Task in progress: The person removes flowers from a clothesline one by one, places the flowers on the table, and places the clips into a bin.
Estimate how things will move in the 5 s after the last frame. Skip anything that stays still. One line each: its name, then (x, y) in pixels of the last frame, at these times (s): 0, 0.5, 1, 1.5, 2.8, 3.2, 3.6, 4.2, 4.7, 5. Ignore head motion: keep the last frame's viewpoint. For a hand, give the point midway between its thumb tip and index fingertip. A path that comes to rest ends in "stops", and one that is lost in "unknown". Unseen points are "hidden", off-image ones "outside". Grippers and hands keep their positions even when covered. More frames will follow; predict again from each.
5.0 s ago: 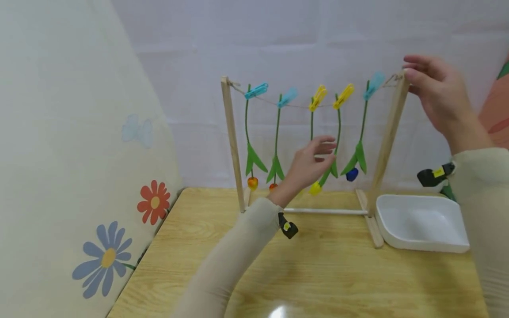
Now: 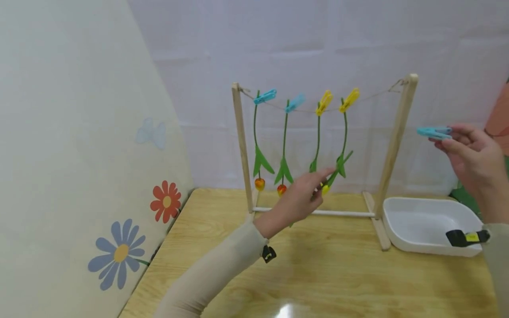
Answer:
blue tulip: (324, 183) (320, 201) (315, 208) (310, 210) (267, 229) (267, 228) (267, 228) (271, 230) stops
light blue clothespin: (434, 133) (427, 150) (422, 163) (417, 171) (424, 186) (425, 191) (424, 197) (421, 205) (419, 208) (417, 209)
left hand: (310, 181) (304, 194) (299, 204) (297, 210) (301, 221) (300, 223) (299, 226) (300, 231) stops
right hand: (423, 134) (418, 152) (414, 164) (410, 172) (414, 188) (416, 192) (417, 197) (413, 206) (411, 208) (409, 208)

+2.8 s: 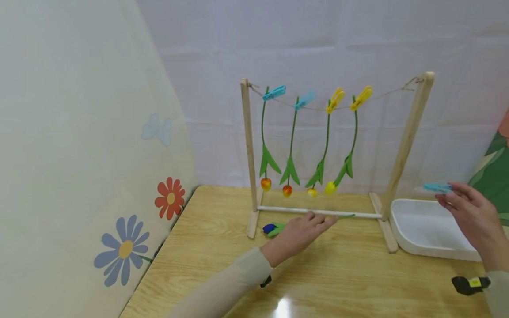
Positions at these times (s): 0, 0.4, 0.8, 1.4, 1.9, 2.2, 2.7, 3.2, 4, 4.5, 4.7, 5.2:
blue tulip: (281, 228) (280, 228) (280, 228) (282, 229) (285, 231) (285, 230) (285, 231) (310, 237) stops
light blue clothespin: (437, 187) (438, 193) (437, 199) (433, 207) (431, 210) (429, 211) (427, 211) (412, 235) stops
left hand: (307, 221) (306, 223) (305, 226) (306, 231) (308, 233) (307, 234) (307, 232) (309, 230) (309, 220) (308, 205) (309, 200) (314, 191)
right hand: (426, 189) (427, 193) (428, 199) (423, 208) (421, 210) (418, 210) (417, 209) (412, 206) (407, 186) (408, 174) (408, 170) (404, 156)

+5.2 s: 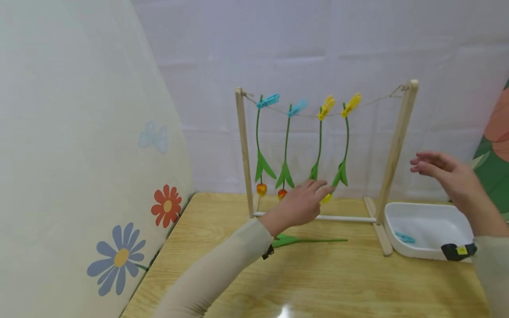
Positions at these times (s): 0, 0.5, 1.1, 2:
left hand: (309, 195) (309, 184) (311, 172) (318, 153)
right hand: (394, 159) (390, 150) (383, 135) (358, 111)

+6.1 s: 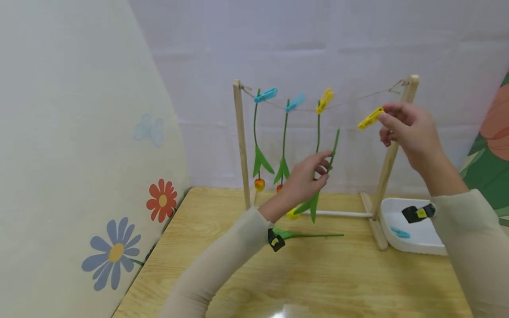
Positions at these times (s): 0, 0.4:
yellow clothespin: (371, 118) (378, 139)
left hand: (313, 164) (312, 175)
right hand: (360, 116) (367, 133)

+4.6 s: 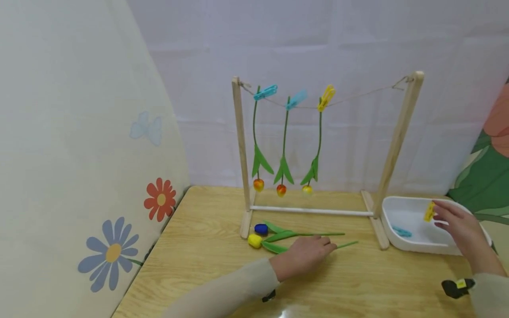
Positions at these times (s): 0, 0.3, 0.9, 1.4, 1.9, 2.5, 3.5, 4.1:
yellow tulip: (285, 250) (284, 250) (304, 255) stops
yellow clothespin: (430, 211) (431, 212) (435, 214) (419, 228) stops
left hand: (312, 247) (311, 245) (306, 242) (294, 238) (292, 220) (291, 197) (289, 165) (290, 150)
right hand: (410, 203) (409, 202) (416, 203) (416, 203) (405, 186) (383, 169) (360, 136) (352, 113)

